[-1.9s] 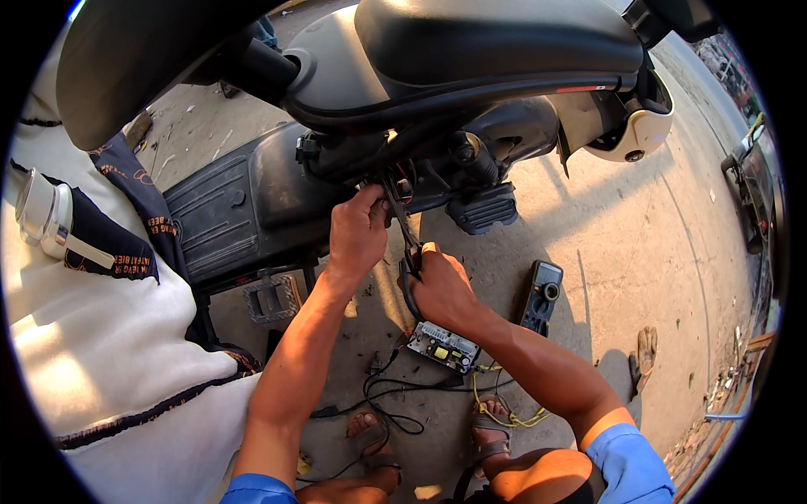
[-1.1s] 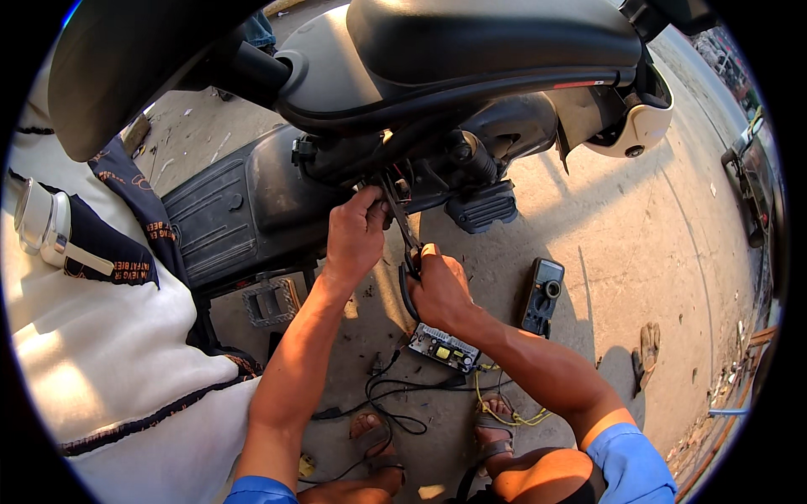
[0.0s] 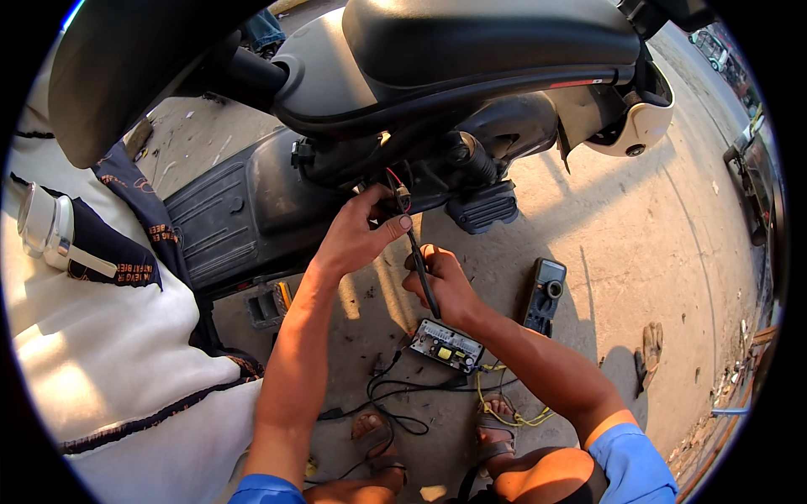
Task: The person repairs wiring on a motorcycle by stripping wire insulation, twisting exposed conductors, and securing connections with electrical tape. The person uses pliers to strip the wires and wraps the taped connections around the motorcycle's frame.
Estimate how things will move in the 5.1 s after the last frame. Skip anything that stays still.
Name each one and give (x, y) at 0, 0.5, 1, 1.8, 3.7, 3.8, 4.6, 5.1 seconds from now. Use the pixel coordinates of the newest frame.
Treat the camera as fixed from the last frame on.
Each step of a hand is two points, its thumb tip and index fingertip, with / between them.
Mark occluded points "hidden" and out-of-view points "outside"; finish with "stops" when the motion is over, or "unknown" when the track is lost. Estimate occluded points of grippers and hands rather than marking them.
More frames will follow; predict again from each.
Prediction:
black-handled scissors: (417, 256) (419, 250) (422, 249) (455, 251) (414, 241) stops
left hand: (412, 220)/(399, 202) (420, 223)/(408, 199) (407, 212)/(404, 207) (387, 207)/(398, 209) (402, 212)/(399, 209) (405, 214)/(399, 209) (416, 214)/(393, 217) (413, 210)/(387, 220)
right hand: (408, 280)/(407, 270) (408, 277)/(410, 266) (414, 275)/(418, 264) (434, 280)/(440, 271) (418, 277)/(426, 274) (418, 277)/(426, 275) (416, 272)/(429, 270) (414, 273)/(426, 271)

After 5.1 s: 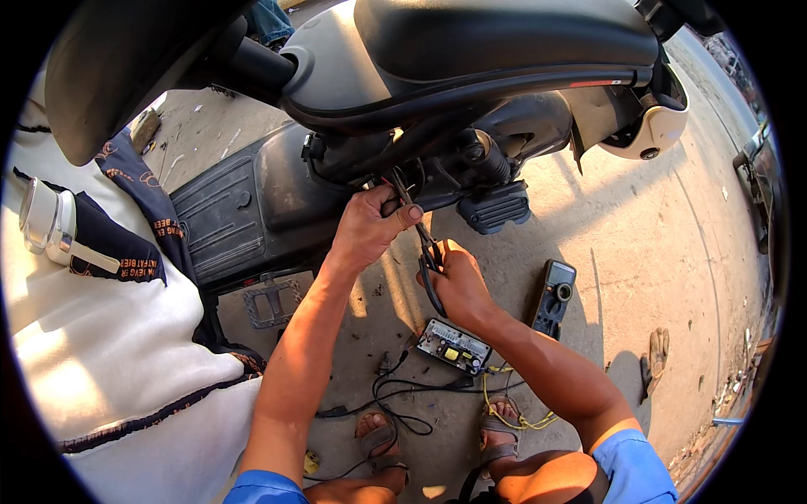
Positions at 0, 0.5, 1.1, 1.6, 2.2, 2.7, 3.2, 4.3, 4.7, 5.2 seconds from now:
black-handled scissors: (424, 242) (423, 239) (424, 239) (427, 243) (428, 239) (424, 235) (426, 235) (427, 236) (478, 256) (618, 315)
left hand: (423, 209)/(396, 218) (422, 209)/(405, 215) (422, 207)/(405, 214) (409, 198)/(404, 209) (402, 201)/(404, 202) (400, 197)/(409, 201) (412, 209)/(408, 205) (424, 213)/(409, 212) (416, 212)/(399, 219) (385, 205)/(394, 208)
right hand: (422, 273)/(435, 271) (421, 272)/(434, 271) (419, 271)/(433, 270) (419, 271)/(431, 274) (425, 272)/(437, 263) (427, 270)/(438, 253) (428, 271)/(439, 260) (422, 271)/(433, 265) (470, 295)/(481, 283) (608, 323)/(617, 329)

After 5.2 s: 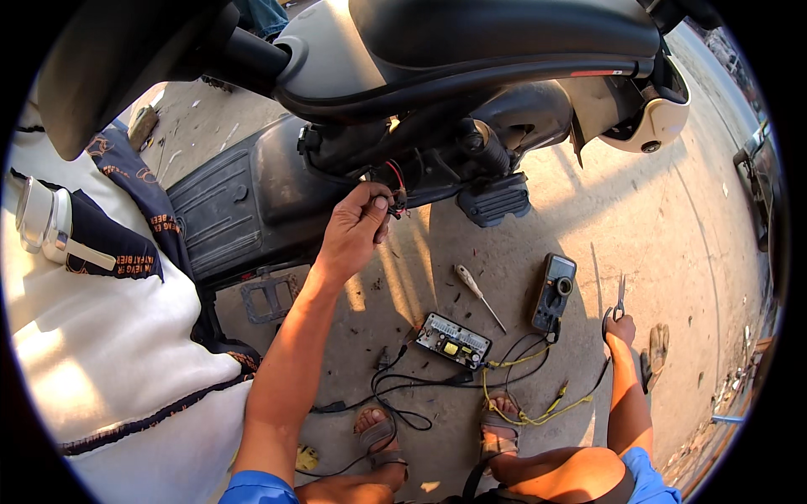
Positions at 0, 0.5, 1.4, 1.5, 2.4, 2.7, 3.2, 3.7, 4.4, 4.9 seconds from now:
bundle of thin red and black wires: (397, 185) (398, 185) (408, 182) (413, 188) (420, 195) (421, 197) (427, 197) (421, 197) stops
left hand: (383, 198)/(392, 201) (385, 201)/(393, 200) (389, 204)/(394, 190) (404, 205)/(414, 191) (409, 197)/(415, 190) (408, 197)/(416, 192) (409, 195)/(414, 190) (406, 200)/(413, 193) (405, 197)/(413, 191) (402, 193)/(408, 188)
right hand: (608, 318)/(617, 324) (588, 280)/(589, 277) (428, 204)/(428, 213) (429, 209)/(432, 218) (442, 214)/(443, 195) (430, 208)/(434, 202) (447, 202)/(450, 205) (432, 202)/(435, 221) (429, 208)/(432, 201) (447, 206)/(444, 214)

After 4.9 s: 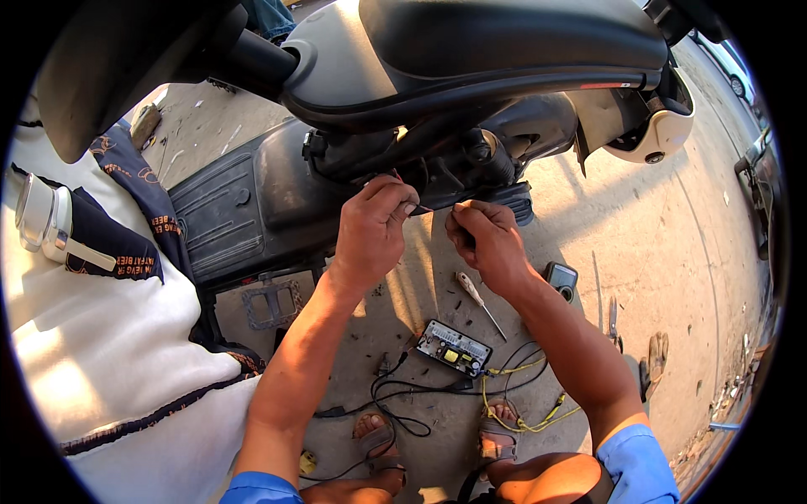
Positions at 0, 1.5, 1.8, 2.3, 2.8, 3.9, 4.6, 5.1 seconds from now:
bundle of thin red and black wires: (421, 202) (410, 188) stops
left hand: (406, 200)/(411, 196) (383, 215)/(389, 206) (385, 210)/(389, 201) (389, 206)/(396, 198) (394, 205)/(398, 197) (391, 200)/(380, 195) stops
right hand: (450, 215)/(447, 223) (432, 195)/(427, 202) (418, 193)/(411, 196) (402, 209)/(399, 207) (406, 201)/(400, 205) (407, 216)/(411, 202) (415, 210)/(414, 211) (410, 200)/(403, 214)

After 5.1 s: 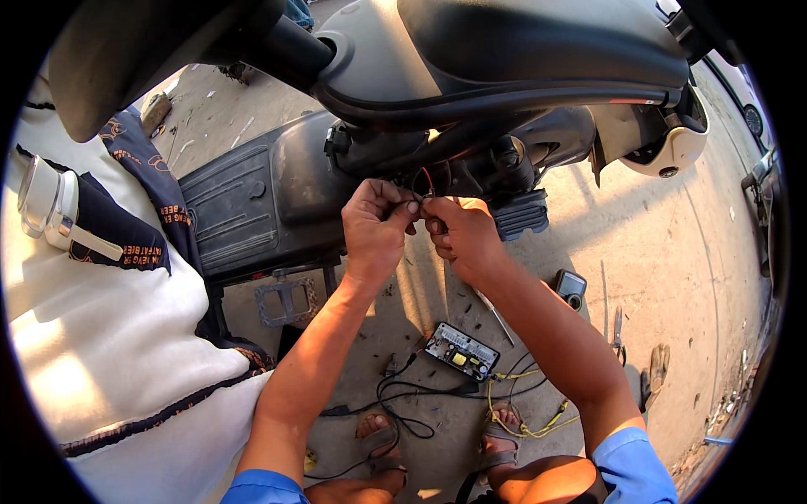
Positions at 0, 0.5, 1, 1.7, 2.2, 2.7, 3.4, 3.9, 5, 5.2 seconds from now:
left hand: (412, 202)/(398, 197) (413, 201)/(399, 195) (412, 202)/(395, 197) (409, 201)/(393, 199) (411, 201)/(394, 199) (412, 202)/(392, 200) (411, 203)/(392, 200) (411, 202)/(391, 201) (419, 212)/(420, 192) (420, 215)/(419, 195)
right hand: (430, 201)/(422, 215) (433, 210)/(431, 201) (441, 198)/(427, 210) (433, 203)/(427, 219) (429, 206)/(432, 201) (437, 194)/(434, 212) (428, 200)/(433, 218) (431, 207)/(435, 202) (432, 211)/(434, 220) (436, 207)/(437, 228)

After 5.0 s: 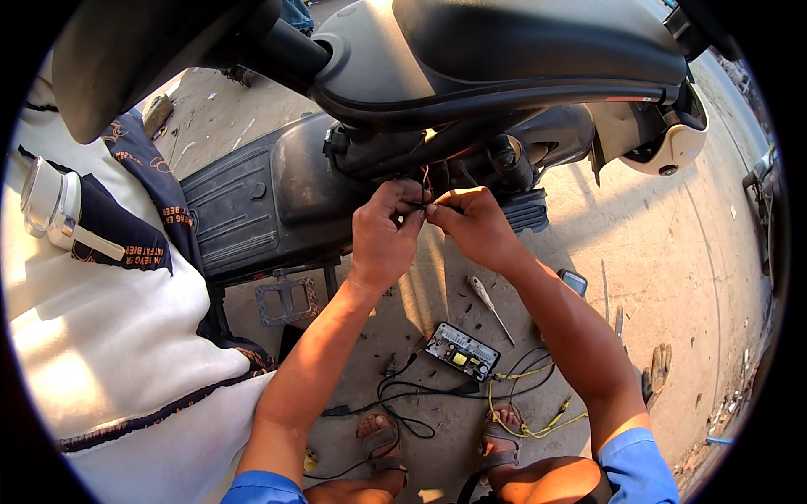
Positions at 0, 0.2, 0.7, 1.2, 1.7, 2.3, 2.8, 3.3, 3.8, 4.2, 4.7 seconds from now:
roll of black electrical tape: (575, 302) (575, 302) (575, 302) (575, 302) (575, 302) (575, 302) (575, 302) (572, 299) (557, 296) (460, 361) (442, 382)
left hand: (419, 212)/(420, 192) (420, 216)/(419, 195) (420, 217)/(419, 202) (425, 214)/(418, 191) (424, 203)/(419, 191) (414, 239)/(407, 219) (443, 404)/(434, 380) (412, 405)/(409, 400) (422, 378)/(424, 373) (423, 354)/(423, 348) (437, 373)/(431, 361)
right hand: (432, 211)/(434, 221) (435, 207)/(437, 228) (424, 180)/(419, 193) (431, 174)/(431, 192) (433, 178)/(433, 194) (476, 255)/(480, 274) (410, 393)/(409, 385) (566, 299)/(578, 297) (544, 301)/(551, 294) (469, 361)/(459, 341) (452, 379)/(451, 354)

